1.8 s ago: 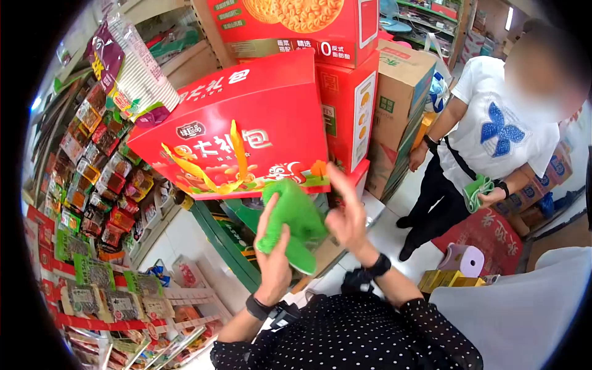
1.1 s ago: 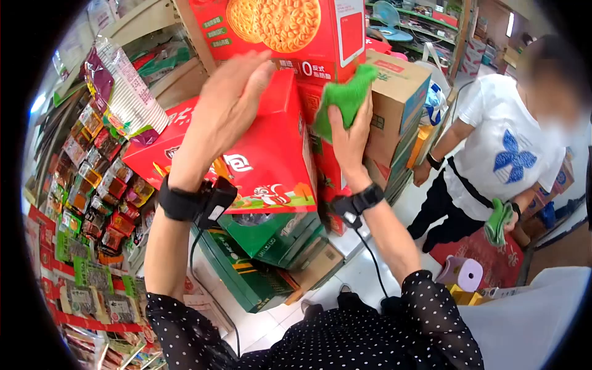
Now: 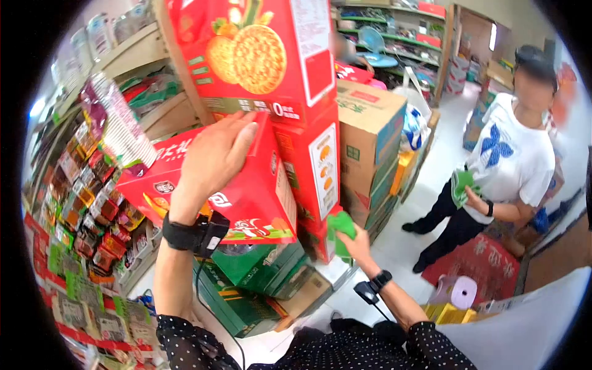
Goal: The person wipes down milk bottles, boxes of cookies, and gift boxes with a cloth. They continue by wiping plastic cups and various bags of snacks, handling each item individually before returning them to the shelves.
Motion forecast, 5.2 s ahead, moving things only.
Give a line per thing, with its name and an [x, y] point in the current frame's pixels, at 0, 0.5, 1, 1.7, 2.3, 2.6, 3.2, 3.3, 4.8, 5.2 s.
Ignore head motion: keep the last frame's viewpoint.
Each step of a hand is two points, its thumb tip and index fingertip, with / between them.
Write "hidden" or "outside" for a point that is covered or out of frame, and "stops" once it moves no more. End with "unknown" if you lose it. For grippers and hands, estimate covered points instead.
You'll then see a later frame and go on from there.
green cleaning cloth: [341, 231] outside outside [329, 164] [309, 289] [251, 332] outside outside [177, 342] [162, 339]
left hand: [250, 128]/[249, 115] [248, 130]/[246, 117] [247, 131]/[243, 117] [246, 133]/[244, 131] [285, 326]/[251, 280] [226, 356]/[216, 342] outside outside [185, 359]/[186, 348] [163, 351]/[169, 347]
right hand: [338, 232]/[340, 222] outside outside [326, 163]/[324, 147] [339, 270]/[323, 257] [273, 319]/[269, 304] [172, 355]/[172, 353] [171, 352]/[171, 350] [170, 331]/[169, 328] [158, 326]/[156, 322]

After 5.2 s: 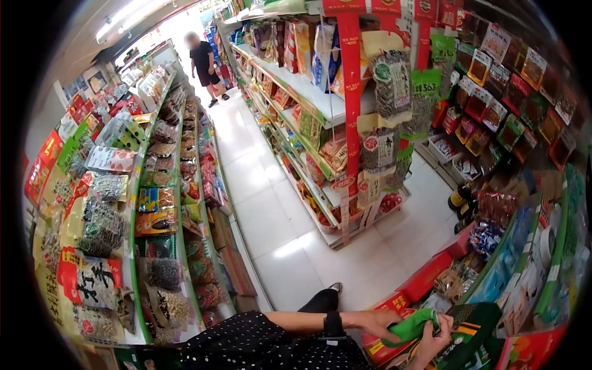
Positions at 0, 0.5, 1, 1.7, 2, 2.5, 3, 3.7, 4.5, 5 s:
green cleaning cloth: [412, 327] [384, 247] [392, 231] [380, 197] [344, 160] [291, 116] [286, 61] [324, 101] [305, 85] [334, 108]
left hand: [399, 342]/[400, 334] [377, 255]/[383, 252] [381, 237]/[391, 232] [364, 189]/[366, 181] [336, 167]/[345, 164] [286, 115]/[289, 110] [285, 64]/[281, 55] [316, 100]/[323, 95] [297, 84]/[306, 79] [323, 106]/[335, 102]
right hand: [430, 322]/[434, 317] [405, 246]/[407, 240] [394, 241]/[413, 231] [382, 196]/[393, 192] [341, 172]/[352, 155] [348, 141]/[348, 128] [326, 124]/[332, 114] [326, 123]/[333, 120] stops

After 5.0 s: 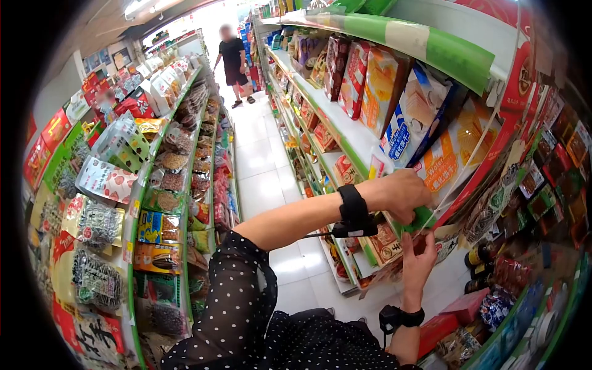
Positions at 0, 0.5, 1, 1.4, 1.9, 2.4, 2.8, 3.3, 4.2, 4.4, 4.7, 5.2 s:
green cleaning cloth: [419, 218] [414, 206] [390, 166] [401, 269] [476, 308] [504, 330] [509, 336] [523, 340] hidden hidden hidden hidden
left hand: [406, 213]/[420, 207] [419, 208]/[426, 200] [379, 141]/[395, 146] [393, 270]/[407, 248] [483, 303]/[486, 289] [502, 326]/[505, 319] [511, 335]/[514, 327] [525, 337]/[526, 335] unknown
right hand: [404, 234]/[413, 236] [404, 234]/[413, 238] [404, 236]/[413, 237] [419, 256]/[422, 243] [482, 331]/[477, 319] [507, 342]/[502, 344] [510, 345]/[509, 343] [525, 349]/[525, 350] unknown

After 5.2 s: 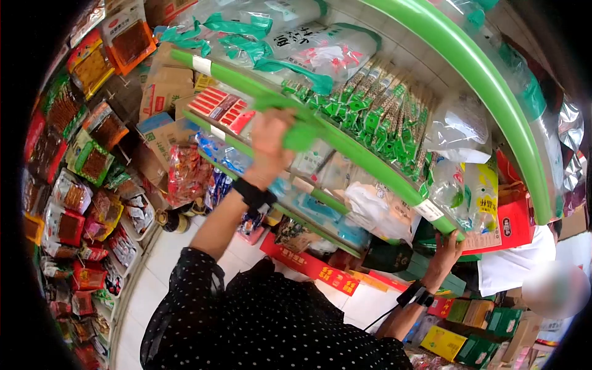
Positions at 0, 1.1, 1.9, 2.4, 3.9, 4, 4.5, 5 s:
green cleaning cloth: [294, 124] [218, 74] [387, 192] [439, 230] [227, 126] [229, 123] [260, 108] [235, 84]
left hand: [294, 138]/[293, 121] [225, 81]/[215, 72] [390, 198]/[387, 184] [433, 239]/[445, 227] [211, 127]/[227, 111] [213, 125]/[227, 112] [268, 115]/[262, 97] [244, 95]/[237, 80]
right hand: [457, 232]/[465, 226] [457, 231]/[463, 227] [458, 231]/[465, 226] [456, 230]/[465, 225] [373, 168]/[358, 160] [376, 163]/[361, 157] stops

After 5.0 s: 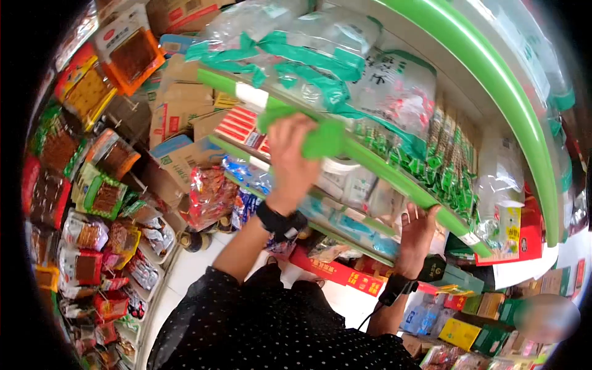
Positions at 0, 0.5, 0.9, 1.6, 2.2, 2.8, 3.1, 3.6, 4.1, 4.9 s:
green cleaning cloth: [310, 131] [217, 80] [213, 82] [172, 179] [177, 127] [168, 139] [173, 117] [195, 55] [214, 44] [246, 175]
pack of clear plastic cups with teal ends: [252, 28] [252, 28] [233, 26] [178, 99] [158, 135] [160, 116] [169, 111] [238, 23] [274, 30] [272, 25]
left hand: [321, 144]/[314, 127] [224, 88]/[214, 78] [211, 88]/[205, 77] [159, 168]/[164, 166] [164, 114]/[175, 114] [162, 127]/[165, 126] [140, 143]/[147, 135] [202, 7]/[220, 10] [242, 18]/[251, 18] [220, 187]/[244, 143]
right hand: [439, 208]/[425, 201] [440, 208]/[425, 199] [440, 209]/[425, 198] [439, 207]/[424, 198] [404, 236]/[399, 226] [329, 212]/[326, 206] [299, 158]/[301, 151] [335, 66]/[349, 40] [357, 80]/[370, 63] [276, 169]/[288, 161]

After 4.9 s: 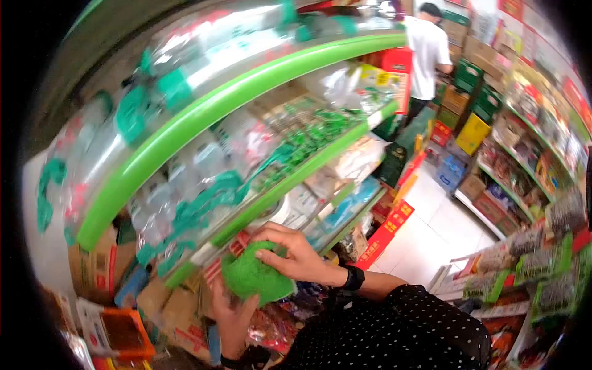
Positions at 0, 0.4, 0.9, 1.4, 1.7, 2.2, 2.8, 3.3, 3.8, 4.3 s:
green cleaning cloth: [256, 273] [268, 290] [230, 304] [235, 318] [230, 310] [286, 270] [357, 246] [271, 247] [342, 256] [279, 307]
pack of clear plastic cups with teal ends: [200, 174] [200, 174] [200, 174] [197, 179] [212, 176] [283, 230] [325, 204] [361, 222] [371, 209] [269, 175]
left hand: [258, 294]/[235, 268] [275, 305]/[269, 288] [231, 318]/[225, 301] [235, 328]/[225, 315] [228, 320]/[219, 306] [310, 288]/[289, 263] [352, 276]/[367, 250] [278, 266]/[274, 242] [344, 262]/[346, 247] [267, 318]/[271, 306]
right hand: [258, 251]/[256, 243] [264, 279]/[263, 276] [235, 154]/[234, 152] [188, 156]/[191, 155] [210, 149]/[208, 158] [307, 251]/[297, 225] [347, 245]/[341, 219] [390, 242]/[372, 226] [398, 198]/[362, 190] [274, 141]/[269, 144]

